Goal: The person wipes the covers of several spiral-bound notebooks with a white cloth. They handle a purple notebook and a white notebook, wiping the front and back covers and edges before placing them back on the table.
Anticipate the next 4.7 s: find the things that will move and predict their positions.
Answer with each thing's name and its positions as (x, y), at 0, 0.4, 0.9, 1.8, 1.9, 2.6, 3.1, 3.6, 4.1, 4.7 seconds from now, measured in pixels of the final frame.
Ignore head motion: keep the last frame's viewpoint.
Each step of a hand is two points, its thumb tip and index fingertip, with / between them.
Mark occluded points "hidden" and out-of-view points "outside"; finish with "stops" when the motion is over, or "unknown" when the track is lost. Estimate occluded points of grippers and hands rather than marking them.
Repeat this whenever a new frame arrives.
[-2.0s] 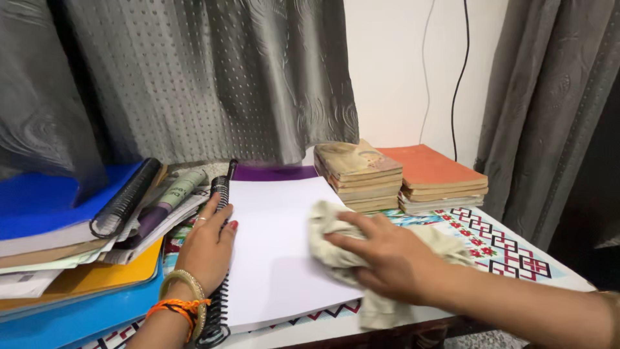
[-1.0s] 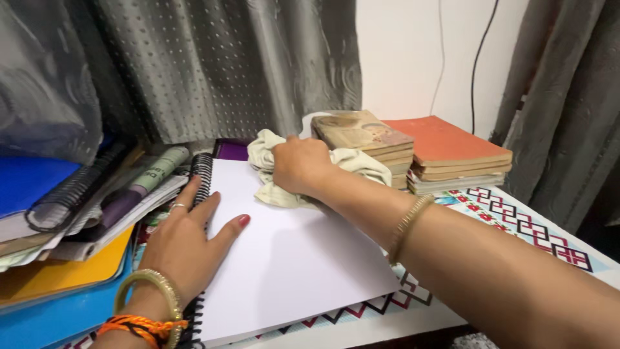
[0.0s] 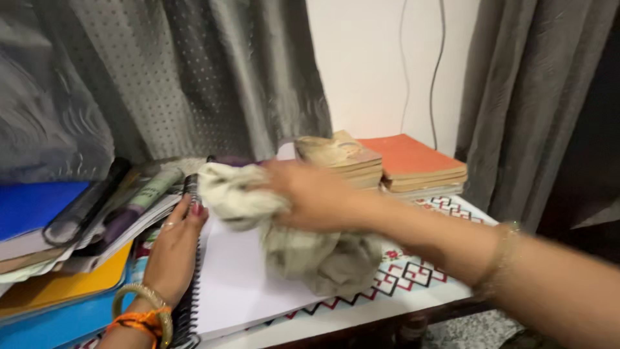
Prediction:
off-white cloth: (281, 228) (260, 296) (242, 209) (191, 212) (205, 203) (200, 173) (263, 204) (388, 257) (269, 190) (304, 199)
white spiral notebook: (262, 257) (263, 240) (258, 263) (274, 243) (278, 241) (266, 250) (273, 254) (260, 251) (268, 259) (260, 254)
left hand: (197, 211)/(195, 202) (164, 196)/(198, 202) (113, 187)/(186, 195) (202, 238)/(185, 214) (204, 239)/(184, 214) (204, 213)/(185, 199) (194, 199)/(189, 184) (195, 210)/(195, 192) (205, 217)/(190, 177) (210, 212)/(212, 209)
right hand: (272, 226)/(243, 190) outside/(224, 331) (245, 226)/(197, 192) (197, 224)/(147, 203) (221, 228)/(176, 204) (202, 182)/(196, 162) (252, 232)/(229, 203) (357, 262)/(341, 236) (238, 199)/(225, 189) (289, 207)/(289, 200)

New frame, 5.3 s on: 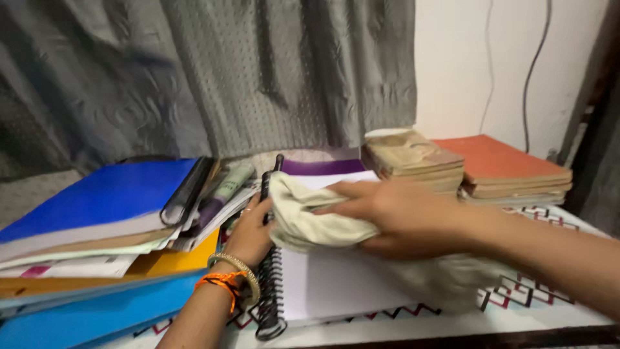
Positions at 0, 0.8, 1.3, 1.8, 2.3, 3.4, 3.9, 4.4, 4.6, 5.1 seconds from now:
off-white cloth: (354, 233) (547, 297) (354, 241) (397, 140) (563, 144) (347, 209) (486, 204) (357, 272) (408, 313) (341, 270)
white spiral notebook: (334, 252) (340, 243) (338, 232) (360, 185) (398, 188) (376, 261) (384, 257) (391, 241) (378, 251) (390, 248)
left hand: (287, 217)/(278, 190) (288, 222)/(251, 195) (291, 232)/(287, 241) (308, 154)/(323, 176) (291, 172)/(295, 176) (290, 225)/(291, 227) (297, 220)/(298, 228) (258, 186)/(327, 200) (253, 185)/(309, 207) (247, 181)/(322, 192)
right hand: (353, 252)/(311, 209) (531, 298)/(482, 300) (346, 265)/(318, 221) (397, 200)/(399, 159) (508, 132)/(491, 127) (317, 235)/(310, 201) (477, 207)/(464, 172) (346, 319)/(297, 295) (435, 320)/(382, 322) (349, 310)/(308, 286)

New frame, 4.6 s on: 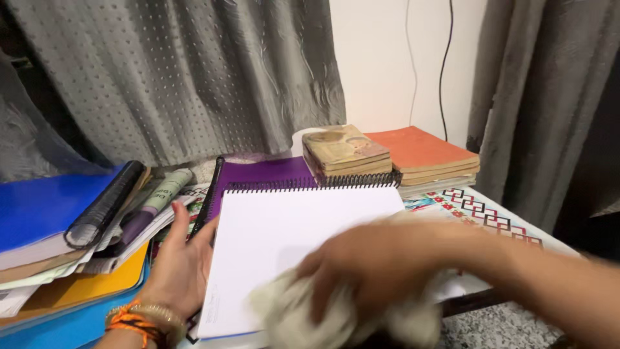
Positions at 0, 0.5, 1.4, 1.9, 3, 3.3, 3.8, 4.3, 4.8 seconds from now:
off-white cloth: (334, 310) (274, 276) (303, 217) (443, 196) (298, 201) (292, 204) (374, 187) (412, 261) (304, 251)
left hand: (177, 197)/(245, 213) (166, 195)/(252, 199) (220, 208)/(262, 218) (253, 243)/(234, 215) (260, 240)/(234, 209) (262, 243)/(232, 212) (259, 240)/(232, 213) (262, 243)/(228, 216) (212, 216)/(244, 217)
right hand: (359, 314)/(310, 323) (283, 315)/(240, 296) (288, 241)/(269, 213) (429, 185)/(413, 169) (269, 198)/(271, 167) (272, 226)/(254, 194) (378, 202)/(353, 175) (419, 277)/(375, 253) (299, 271)/(263, 243)

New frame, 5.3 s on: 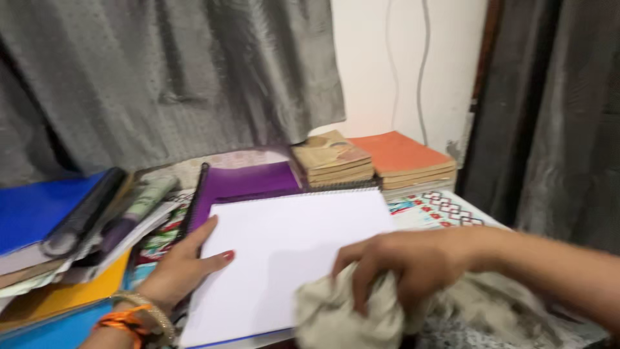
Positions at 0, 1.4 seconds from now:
off-white cloth: (392, 312) (347, 182)
white spiral notebook: (295, 257) (317, 256)
left hand: (233, 253)/(218, 220) (302, 275)/(242, 212)
right hand: (410, 308)/(366, 313) (353, 211)/(326, 190)

